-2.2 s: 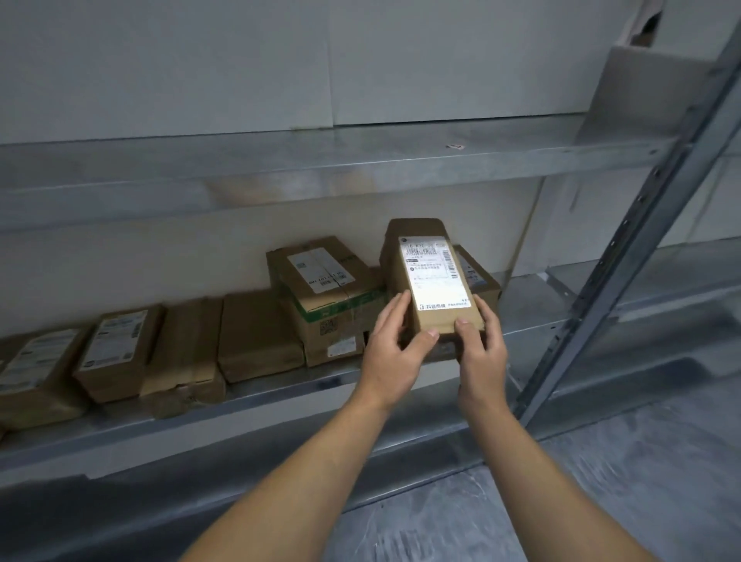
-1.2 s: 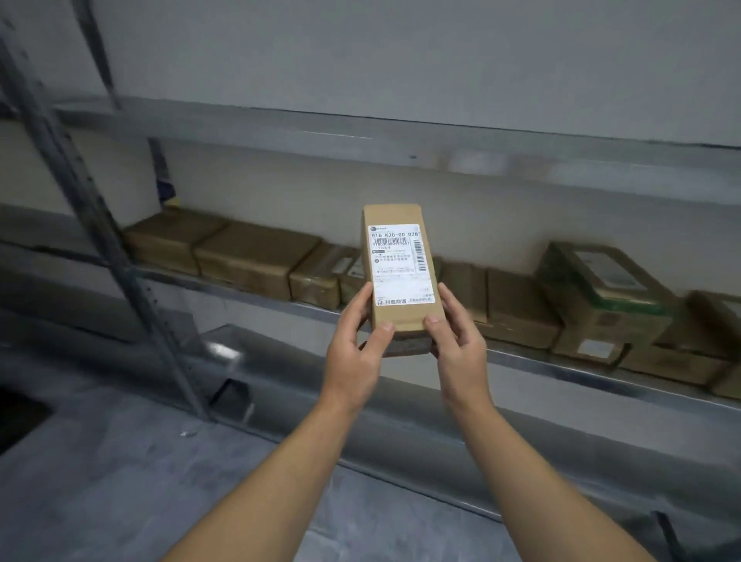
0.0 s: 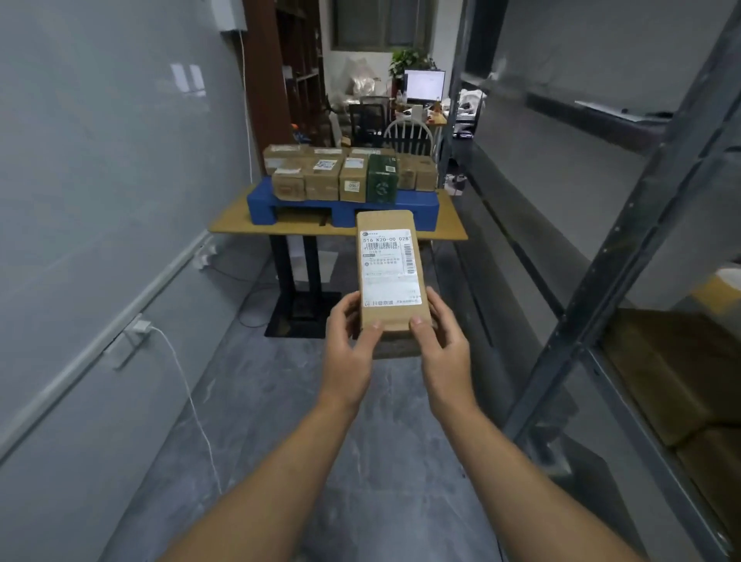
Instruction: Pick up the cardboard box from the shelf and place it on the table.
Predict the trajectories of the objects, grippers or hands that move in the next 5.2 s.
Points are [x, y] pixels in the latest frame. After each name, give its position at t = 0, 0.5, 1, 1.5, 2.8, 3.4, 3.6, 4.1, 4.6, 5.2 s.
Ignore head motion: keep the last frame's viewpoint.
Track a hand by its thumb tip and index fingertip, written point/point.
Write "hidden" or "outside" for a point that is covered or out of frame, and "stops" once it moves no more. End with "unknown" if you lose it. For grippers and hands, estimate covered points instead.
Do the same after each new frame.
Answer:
narrow cardboard box with white label: [390, 278] [304, 204] [261, 175] [246, 174] [268, 172] stops
left hand: [381, 319]/[367, 292] [288, 220]/[282, 203] [253, 187]/[246, 172] [235, 181]/[231, 172] [254, 172]/[252, 169] [255, 171]/[254, 170] [252, 172]/[249, 170] [255, 168]/[251, 161] [263, 166]/[262, 156] [291, 194]/[298, 182]
right hand: [413, 316]/[428, 286] [312, 223]/[322, 204] [272, 184]/[278, 172] [250, 179]/[256, 169] [269, 179]/[278, 173] [266, 179]/[278, 173] [267, 178]/[279, 172] [272, 171]/[278, 167] [282, 167]/[289, 160] [309, 203]/[325, 198]

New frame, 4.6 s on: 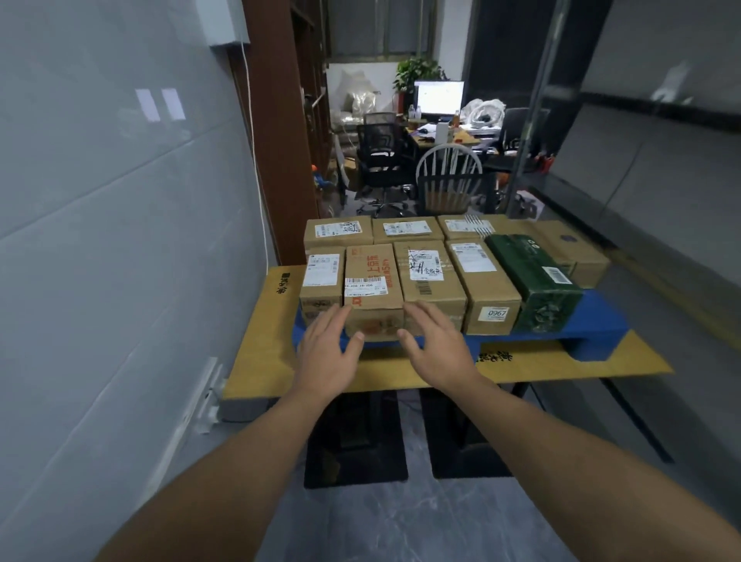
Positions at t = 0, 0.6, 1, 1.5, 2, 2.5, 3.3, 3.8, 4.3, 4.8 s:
left hand: [359, 330]/[348, 299] [495, 464]/[491, 412] outside unknown
right hand: [401, 328]/[405, 302] [567, 508]/[586, 469] outside unknown

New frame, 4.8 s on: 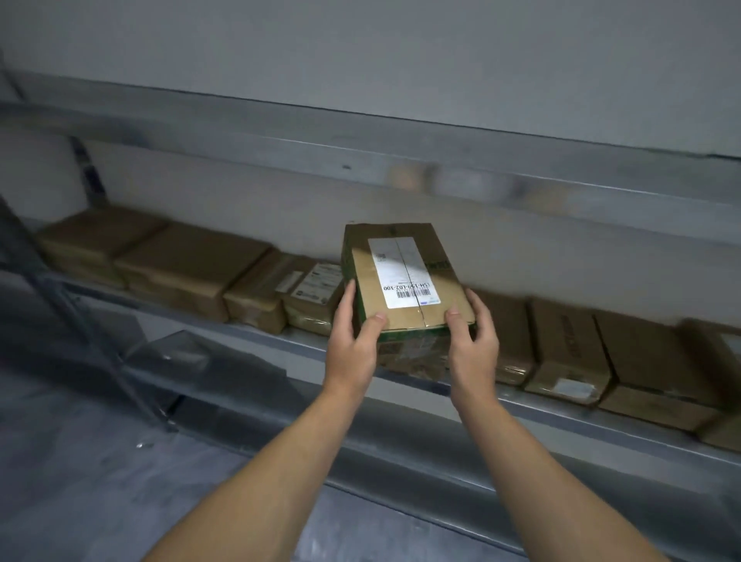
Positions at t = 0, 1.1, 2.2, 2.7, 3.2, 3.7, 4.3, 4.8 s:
cardboard box with green tape: [403, 287] outside outside outside outside outside outside outside
left hand: [380, 311]/[357, 277] outside outside outside outside outside outside outside
right hand: [451, 307]/[465, 288] outside outside outside outside outside outside outside

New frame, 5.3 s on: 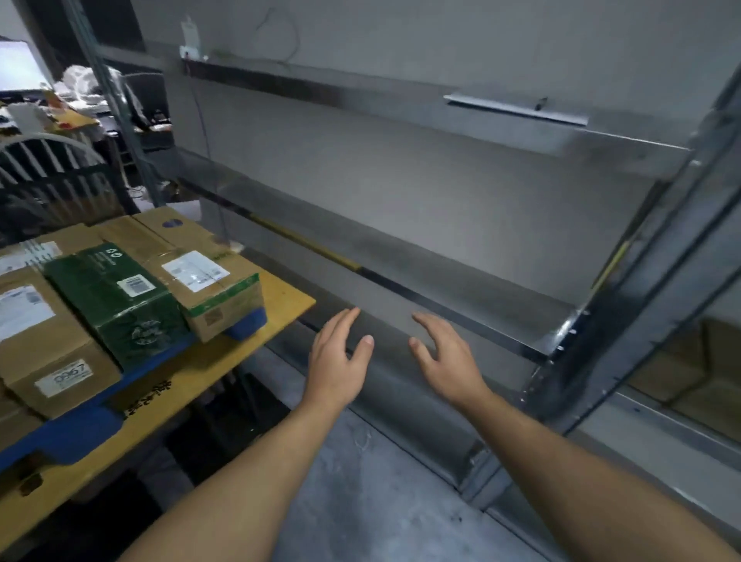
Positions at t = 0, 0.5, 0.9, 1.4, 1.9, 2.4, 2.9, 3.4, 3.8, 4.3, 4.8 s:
plain tan cardboard box: hidden outside outside outside outside outside outside [725, 503] [434, 516] outside outside
left hand: [367, 335]/[355, 306] [598, 406]/[586, 366] outside outside outside/[722, 364] outside outside outside/[698, 528] outside outside outside
right hand: [411, 339]/[414, 315] [647, 423]/[648, 394] outside outside outside outside outside outside outside/[499, 505] outside/[55, 538] outside

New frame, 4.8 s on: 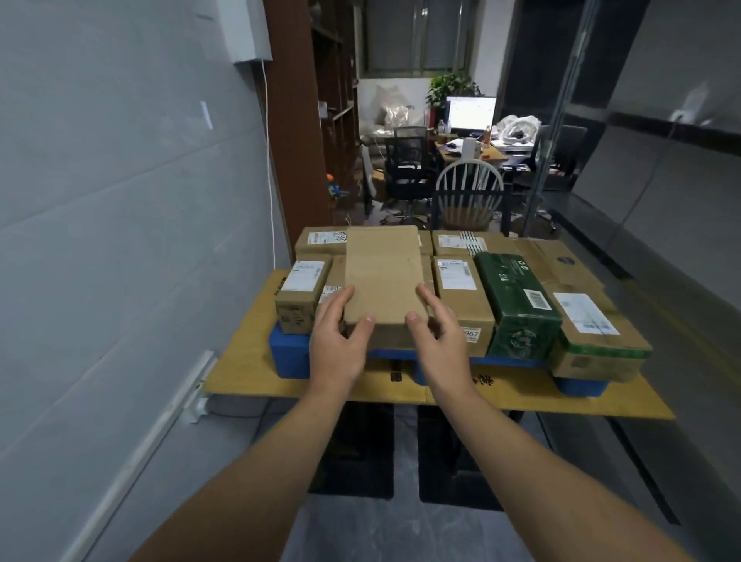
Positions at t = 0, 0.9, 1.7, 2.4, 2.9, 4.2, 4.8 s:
plain tan cardboard box: [384, 282] [337, 202] [334, 213] [331, 208] [324, 207] stops
left hand: [369, 313]/[352, 283] [330, 214]/[319, 201] [313, 205]/[304, 196] [307, 202]/[298, 196] [307, 210]/[297, 196] [321, 216]/[311, 200] [405, 257]/[405, 237]
right hand: [410, 311]/[418, 282] [358, 210]/[361, 198] [356, 214]/[367, 201] [337, 214]/[360, 202] [339, 210]/[354, 197] [363, 224]/[374, 211] [438, 265]/[455, 250]

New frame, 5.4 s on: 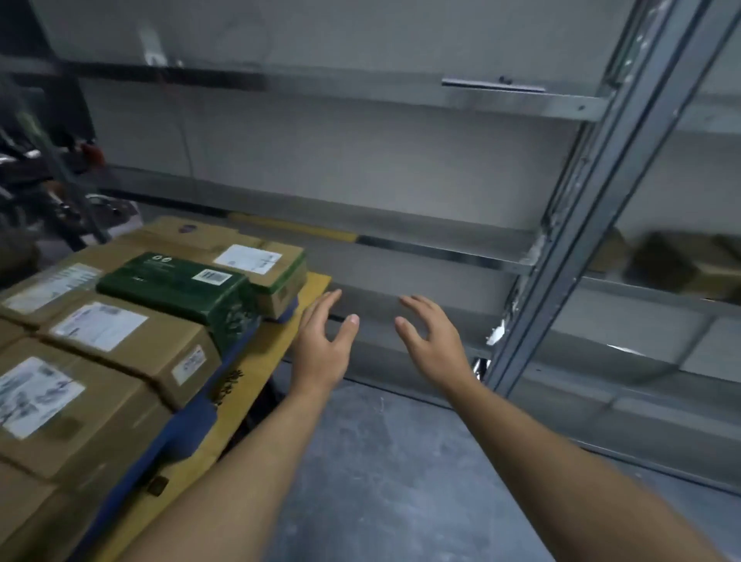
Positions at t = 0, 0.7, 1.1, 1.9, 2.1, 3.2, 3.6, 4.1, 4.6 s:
small dark brown cardboard box: [610, 251] [610, 251] [610, 251] [607, 233] [600, 237] [602, 240] [605, 240] [605, 242] [626, 235]
left hand: [353, 313]/[340, 289] [682, 305]/[665, 277] [679, 277]/[662, 254] [632, 252]/[625, 234] [637, 250]/[624, 236] [639, 254]/[626, 236] [648, 254]/[636, 237] [650, 261]/[639, 243] [660, 248]/[628, 235]
right hand: [397, 319]/[398, 298] [734, 319]/[731, 301] [720, 281]/[717, 269] [621, 230]/[623, 223] [611, 237]/[615, 224] [614, 250]/[612, 231] [624, 259]/[618, 234] [632, 258]/[624, 246] [645, 257]/[635, 247]

